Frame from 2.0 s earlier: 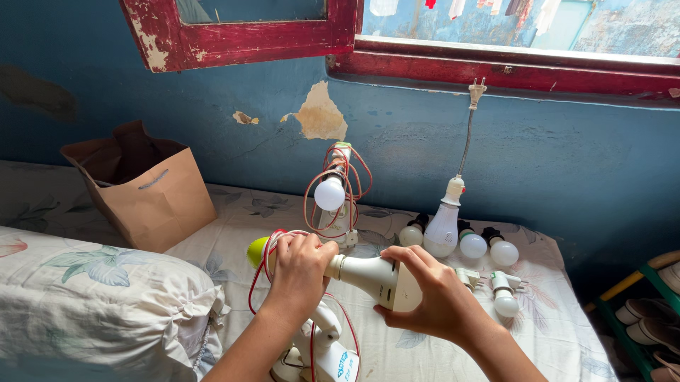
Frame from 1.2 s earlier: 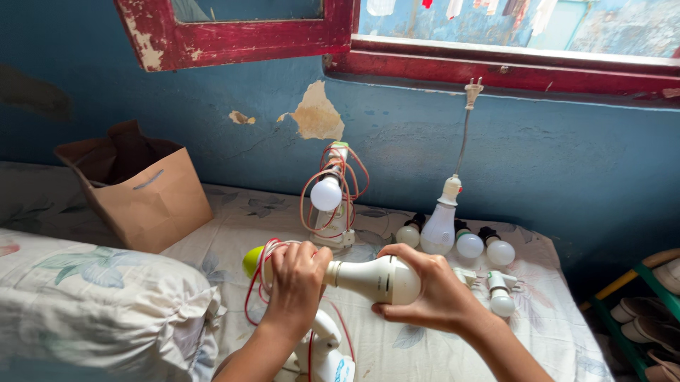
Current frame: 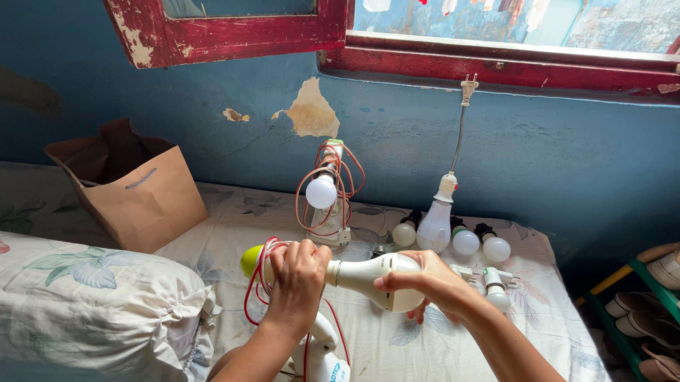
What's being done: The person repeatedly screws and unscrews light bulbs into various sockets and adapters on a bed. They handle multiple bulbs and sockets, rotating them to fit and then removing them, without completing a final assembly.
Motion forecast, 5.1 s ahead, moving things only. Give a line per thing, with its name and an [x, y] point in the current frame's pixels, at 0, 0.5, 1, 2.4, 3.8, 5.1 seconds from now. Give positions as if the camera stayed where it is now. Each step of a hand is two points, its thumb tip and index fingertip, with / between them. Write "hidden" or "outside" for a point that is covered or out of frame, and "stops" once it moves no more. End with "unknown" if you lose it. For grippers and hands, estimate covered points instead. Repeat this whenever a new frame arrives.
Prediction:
left hand: [317, 267]/[326, 263] [319, 275]/[318, 266] [321, 277]/[314, 271] stops
right hand: [384, 287]/[384, 279] [376, 295]/[382, 250] [370, 310]/[370, 251] [371, 291]/[379, 260] [366, 306]/[369, 255] [364, 283]/[373, 258]

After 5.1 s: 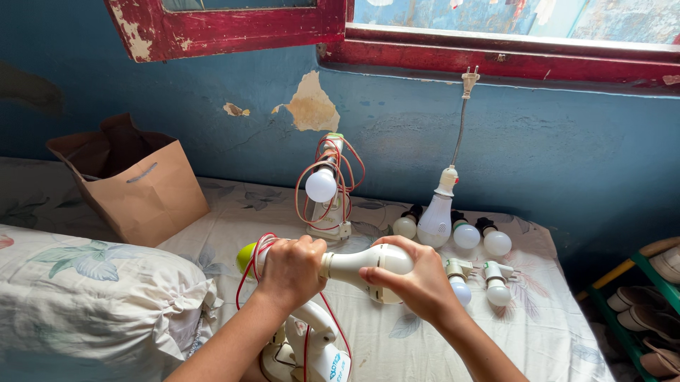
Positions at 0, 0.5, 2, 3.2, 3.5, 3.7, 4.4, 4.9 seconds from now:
white desk lamp with yellow socket and red cord: [309, 314] [311, 313] [313, 314] [324, 320] [345, 319] [360, 303] [382, 222] [375, 187]
large cream LED bulb: [374, 271] [375, 269] [377, 271] [396, 307] [403, 311] [417, 301] [425, 213] [399, 184]
left hand: [319, 263]/[313, 262] [319, 266]/[315, 260] [320, 264]/[318, 261] [338, 273]/[335, 268] [368, 307]/[358, 263] [382, 301]/[383, 251] [371, 205]/[381, 209] [382, 189]/[381, 184]
right hand: [364, 276]/[373, 252] [370, 265]/[376, 251] [369, 284]/[377, 249] [406, 289]/[387, 294] [408, 292]/[394, 299] [420, 277]/[407, 284] [434, 189]/[416, 211] [403, 163]/[391, 177]

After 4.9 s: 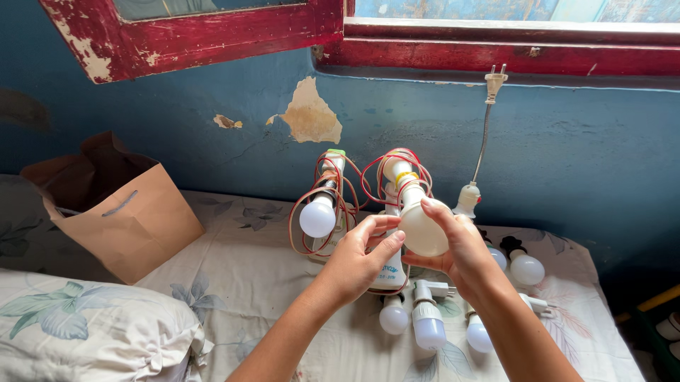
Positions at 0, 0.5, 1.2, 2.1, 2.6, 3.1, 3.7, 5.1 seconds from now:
white desk lamp with yellow socket and red cord: [392, 218] [387, 198] [391, 203] [390, 230] stops
large cream LED bulb: [423, 223] [409, 213] stops
white desk lamp with green tip and black socket: [336, 221] [336, 221] [336, 221] [345, 220] [341, 213] [336, 221] [287, 325] [254, 345]
medium white LED bulb: [318, 218] [318, 218] [318, 218] [329, 227] [327, 233] [339, 245] [373, 326] [385, 311]
left hand: [402, 236]/[400, 222] [400, 237]/[389, 214] [398, 246]/[387, 222] [339, 233]/[315, 197] [329, 244]/[321, 213] [311, 252]/[327, 226] [315, 297]/[346, 268] [323, 310]/[335, 284]
right hand: [429, 201]/[412, 211] [415, 198]/[420, 207] [406, 201]/[417, 216] [364, 199]/[393, 174] [327, 210]/[347, 210] [337, 225]/[340, 222] [371, 304]/[351, 294] outside/[317, 311]

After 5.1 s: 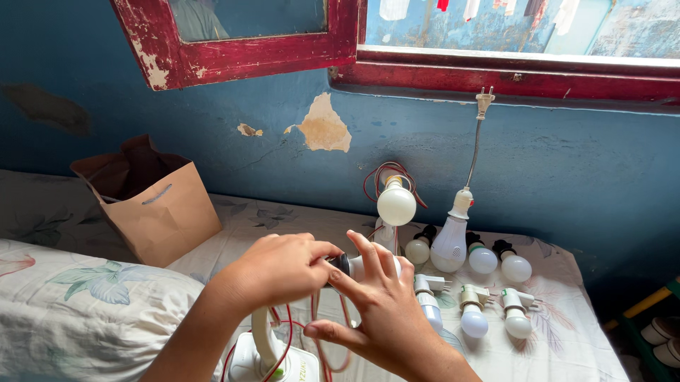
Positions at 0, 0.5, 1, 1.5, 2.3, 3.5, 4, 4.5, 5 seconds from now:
left hand: [324, 268]/[334, 254] [325, 300]/[323, 268] [299, 285]/[316, 261] [312, 282]/[309, 271] [304, 282]/[305, 275] stops
right hand: [308, 336]/[318, 270] [322, 350]/[312, 257] [355, 236]/[355, 247] [347, 242]/[354, 259] [350, 246]/[350, 254] [354, 231]/[358, 257] [376, 218]/[358, 265] [360, 232]/[361, 260] [360, 236]/[356, 263]

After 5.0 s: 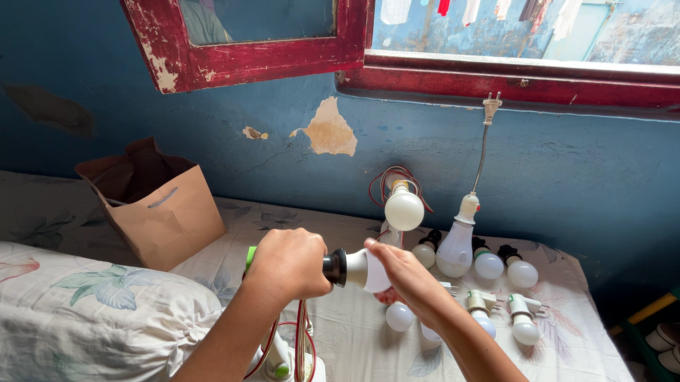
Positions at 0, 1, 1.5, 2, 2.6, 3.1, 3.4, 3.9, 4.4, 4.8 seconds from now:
right hand: [367, 240]/[362, 268] [366, 253]/[362, 256] [377, 236]/[373, 274] [365, 254]/[364, 254] [372, 243]/[371, 270] [371, 253]/[365, 253] [380, 240]/[370, 263] [375, 248]/[371, 265] [386, 235]/[372, 261] [371, 246]/[368, 267]

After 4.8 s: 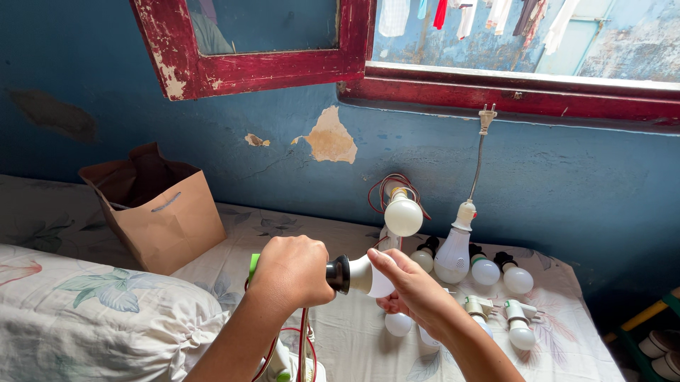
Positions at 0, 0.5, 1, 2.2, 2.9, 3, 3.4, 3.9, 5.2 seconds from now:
right hand: [371, 251]/[368, 271] [372, 256]/[369, 253] [375, 251]/[368, 280] [371, 252]/[367, 270] [371, 244]/[368, 268] [369, 248]/[373, 276] [367, 257]/[370, 271] [372, 258]/[370, 255] [366, 254]/[369, 273]

